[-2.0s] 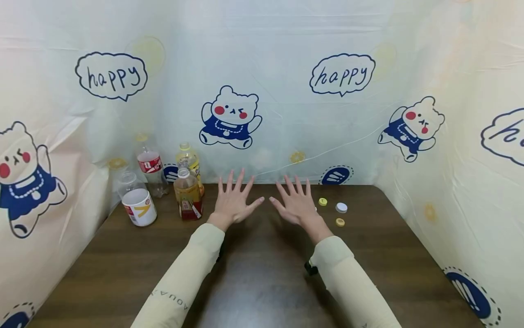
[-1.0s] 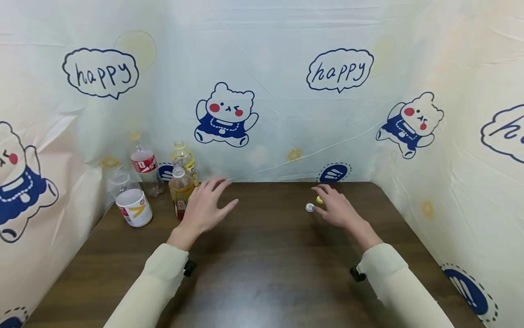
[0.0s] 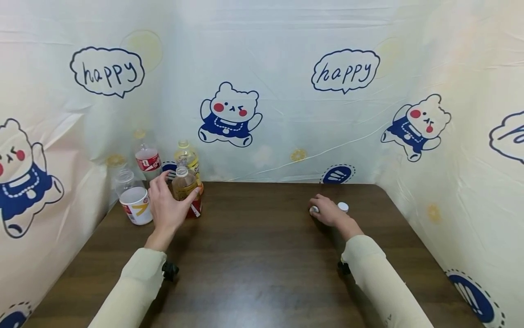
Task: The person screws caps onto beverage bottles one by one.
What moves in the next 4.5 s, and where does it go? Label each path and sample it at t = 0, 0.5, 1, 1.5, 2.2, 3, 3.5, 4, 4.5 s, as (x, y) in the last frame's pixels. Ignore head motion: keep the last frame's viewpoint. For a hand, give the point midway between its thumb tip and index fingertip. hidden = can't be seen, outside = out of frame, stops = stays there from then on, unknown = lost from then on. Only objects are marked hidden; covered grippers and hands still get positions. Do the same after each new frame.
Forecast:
brown-label tea bottle: (187, 193) (187, 192) (192, 194) (211, 196) (241, 206) (257, 212) stops
small white bottle cap: (314, 210) (314, 210) (314, 204) (309, 198) (291, 194) (281, 194) (278, 199) stops
left hand: (175, 180) (175, 179) (184, 182) (208, 185) (241, 200) (258, 208) (262, 212) stops
right hand: (302, 211) (303, 210) (304, 206) (299, 200) (280, 197) (271, 196) (268, 201) stops

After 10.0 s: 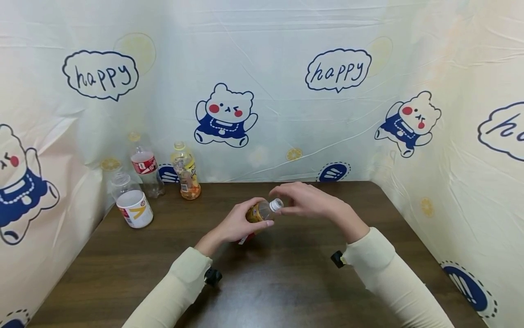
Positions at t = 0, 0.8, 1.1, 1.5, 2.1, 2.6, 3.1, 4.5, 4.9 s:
small white bottle cap: (277, 205) (276, 205) (275, 204) (274, 204) (274, 207) (274, 205) (274, 207) (273, 203) (269, 197)
right hand: (266, 207) (265, 209) (267, 207) (265, 207) (264, 206) (264, 209) (267, 211) (268, 198) (277, 195)

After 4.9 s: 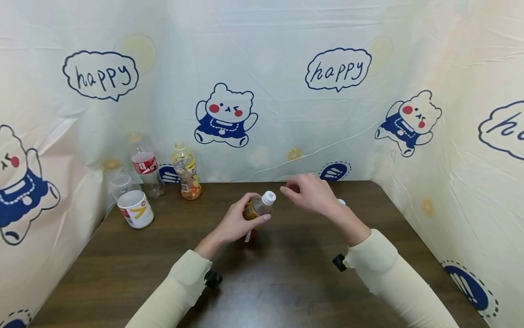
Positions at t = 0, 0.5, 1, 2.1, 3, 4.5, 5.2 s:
brown-label tea bottle: (255, 214) (250, 204) (244, 190) (244, 178) stops
small white bottle cap: (269, 197) (256, 184) (247, 168) (245, 158) stops
left hand: (257, 206) (247, 193) (239, 177) (234, 165) (173, 164) (176, 158) (177, 157)
right hand: (277, 194) (294, 202) (309, 208) (314, 197) (310, 196) stops

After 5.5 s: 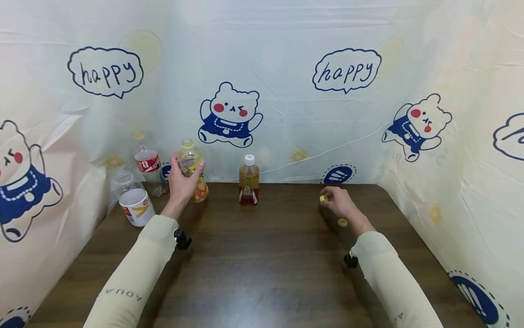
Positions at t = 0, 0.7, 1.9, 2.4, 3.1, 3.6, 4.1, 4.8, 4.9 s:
yellow-label drink bottle: (192, 170) (205, 178) (222, 197) (234, 201) (253, 204) (261, 205) (262, 209) stops
yellow bottle cap: (323, 198) (316, 190) (301, 184) (291, 182) (282, 176) (277, 181) (277, 188) stops
left hand: (183, 157) (197, 164) (220, 184) (233, 188) (253, 195) (260, 198) stops
right hand: (314, 199) (306, 191) (290, 186) (280, 184) (272, 179) (267, 183) (267, 189) stops

